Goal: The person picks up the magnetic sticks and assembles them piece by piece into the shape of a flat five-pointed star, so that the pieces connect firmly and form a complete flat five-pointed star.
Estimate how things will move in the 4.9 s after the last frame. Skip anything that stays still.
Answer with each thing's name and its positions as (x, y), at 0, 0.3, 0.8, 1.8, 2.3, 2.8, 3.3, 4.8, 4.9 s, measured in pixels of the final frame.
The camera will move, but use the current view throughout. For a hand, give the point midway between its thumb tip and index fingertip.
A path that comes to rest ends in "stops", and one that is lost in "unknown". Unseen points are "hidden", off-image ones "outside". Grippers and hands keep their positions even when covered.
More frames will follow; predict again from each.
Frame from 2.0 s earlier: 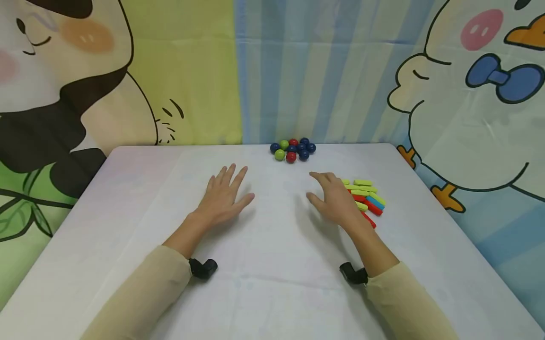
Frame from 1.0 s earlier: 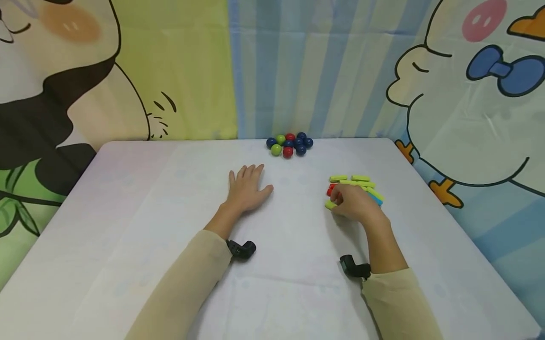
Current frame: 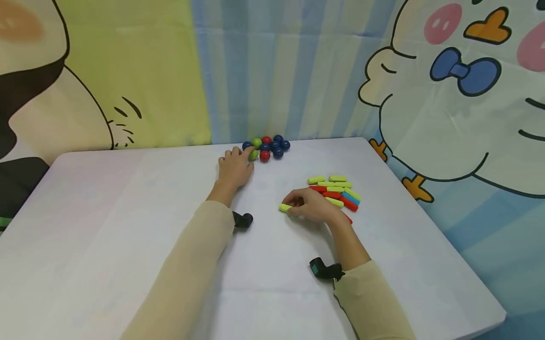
yellow-green magnetic stick: (288, 209) (286, 208) (278, 201) (262, 197) (253, 202) (253, 200) (251, 196) (237, 186) (237, 186)
green magnetic ball: (253, 155) (251, 158) (242, 170) (239, 201) (236, 203) (236, 202) (238, 205) (234, 201) (234, 201)
left hand: (251, 154) (252, 157) (243, 170) (240, 201) (238, 203) (238, 203) (241, 207) (238, 202) (238, 202)
right hand: (284, 209) (282, 210) (274, 203) (257, 199) (249, 203) (252, 198) (254, 192) (310, 177) (311, 178)

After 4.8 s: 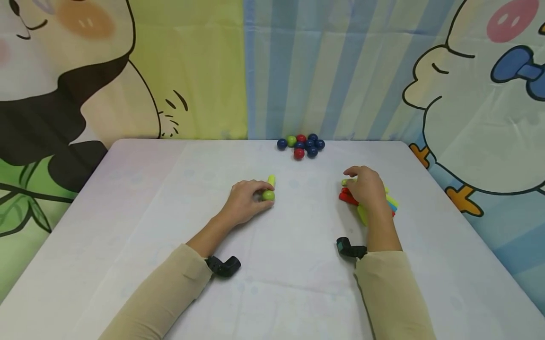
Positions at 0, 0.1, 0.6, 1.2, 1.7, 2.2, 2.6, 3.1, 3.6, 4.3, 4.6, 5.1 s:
yellow-green magnetic stick: (272, 181) (272, 181) (271, 181) (269, 182) (267, 181) (266, 180) (257, 175) stops
green magnetic ball: (268, 195) (268, 195) (268, 195) (267, 196) (267, 196) (267, 195) (260, 190) stops
yellow-green magnetic stick: (347, 182) (347, 181) (351, 180) (349, 181) (352, 170) (325, 164) (299, 175) (278, 186) stops
red magnetic ball: (299, 153) (299, 153) (299, 153) (299, 153) (299, 153) (299, 153) (299, 153) (299, 153) (299, 153) (298, 153) (295, 159) (299, 168)
right hand: (345, 178) (346, 179) (349, 179) (348, 182) (352, 168) (323, 163) (295, 176) (272, 188) (274, 180) (295, 156) (292, 158) (295, 168)

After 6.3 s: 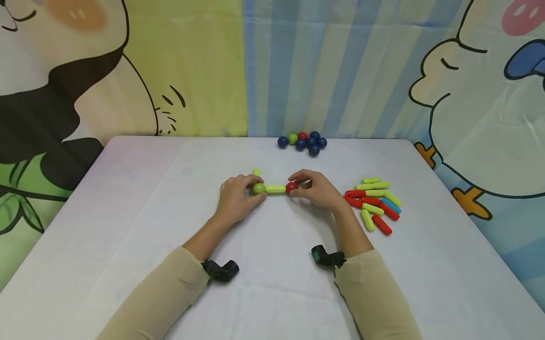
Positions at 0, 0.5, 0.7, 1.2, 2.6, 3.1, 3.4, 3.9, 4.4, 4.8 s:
yellow-green magnetic stick: (275, 189) (275, 189) (275, 190) (275, 190) (275, 190) (276, 190) (275, 191) (269, 196) (263, 199) (263, 198)
red magnetic ball: (291, 189) (292, 189) (291, 189) (291, 189) (292, 190) (291, 190) (291, 191) (283, 202) (274, 209) (274, 209)
red magnetic stick: (353, 202) (353, 202) (353, 202) (350, 201) (318, 181) (297, 177) (297, 180) (292, 193) (286, 199) (286, 200)
left hand: (262, 189) (262, 190) (262, 189) (262, 190) (262, 190) (262, 189) (262, 189) (257, 182) (253, 180) (253, 180)
right hand: (288, 187) (310, 179) (328, 180) (349, 202) (314, 173) (297, 170) (296, 173) (293, 186) (298, 176) (311, 151)

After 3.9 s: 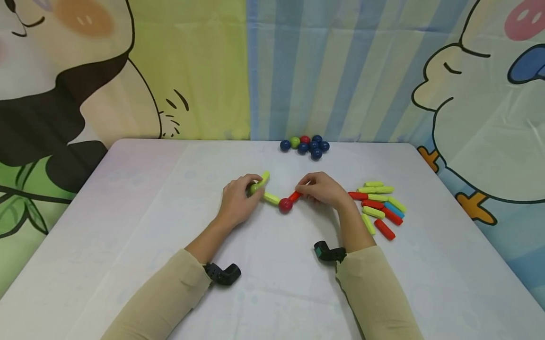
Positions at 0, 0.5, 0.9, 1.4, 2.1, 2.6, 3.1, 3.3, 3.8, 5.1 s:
yellow-green magnetic stick: (272, 199) (265, 202) (265, 201) (264, 201) (257, 202) (257, 202) (255, 205) (255, 204) (254, 204) (257, 210)
red magnetic ball: (285, 205) (276, 212) (276, 212) (273, 214) (258, 217) (258, 217) (257, 218) (256, 218) (255, 218) (264, 223)
red magnetic stick: (295, 196) (289, 202) (289, 203) (287, 206) (276, 217) (276, 217) (274, 216) (274, 216) (274, 217) (281, 216)
dark blue magnetic ball: (316, 153) (316, 153) (316, 153) (312, 159) (290, 181) (284, 183) (283, 181) (282, 182) (282, 182) (274, 179)
right hand: (295, 190) (301, 179) (314, 154) (312, 158) (289, 181) (283, 184) (282, 182) (282, 181) (281, 182) (317, 174)

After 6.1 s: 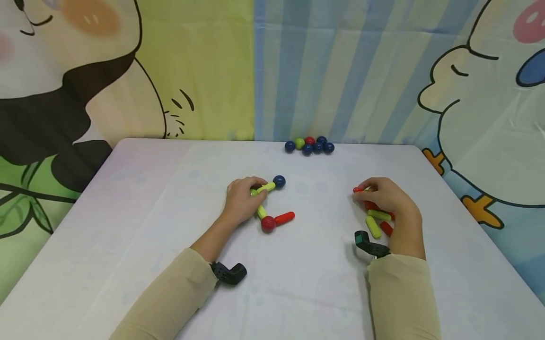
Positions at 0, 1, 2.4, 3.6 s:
yellow-green magnetic stick: (267, 188) (267, 187) (260, 210) (258, 211)
green magnetic ball: (254, 193) (253, 192) (255, 223) (253, 222)
yellow-green magnetic stick: (261, 212) (262, 212) (273, 229) (272, 228)
red magnetic ball: (268, 224) (269, 224) (291, 236) (289, 233)
red magnetic stick: (284, 218) (285, 217) (296, 220) (294, 217)
dark blue magnetic ball: (279, 181) (279, 182) (265, 190) (260, 189)
red magnetic stick: (362, 190) (312, 176) (280, 187) (277, 186)
right hand: (355, 194) (306, 177) (279, 187) (306, 152)

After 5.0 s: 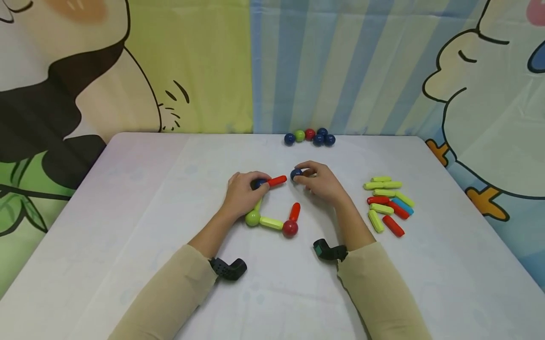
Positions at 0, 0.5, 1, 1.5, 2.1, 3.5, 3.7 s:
yellow-green magnetic stick: (257, 206) (257, 206) (256, 207) (268, 219) stops
green magnetic ball: (253, 218) (253, 217) (253, 218) (280, 234) stops
yellow-green magnetic stick: (272, 223) (271, 222) (272, 222) (296, 225) stops
red magnetic ball: (290, 229) (290, 228) (290, 225) (311, 216) stops
red magnetic stick: (295, 212) (295, 212) (294, 210) (302, 205) (299, 202) stops
dark blue magnetic ball: (258, 184) (258, 184) (256, 183) (258, 205) stops
red magnetic stick: (277, 180) (277, 181) (273, 179) (265, 190) stops
dark blue magnetic ball: (296, 175) (291, 177) (288, 175) (272, 179) stops
right hand: (293, 174) (291, 175) (289, 188) (291, 189) (307, 183) (360, 187) (361, 183)

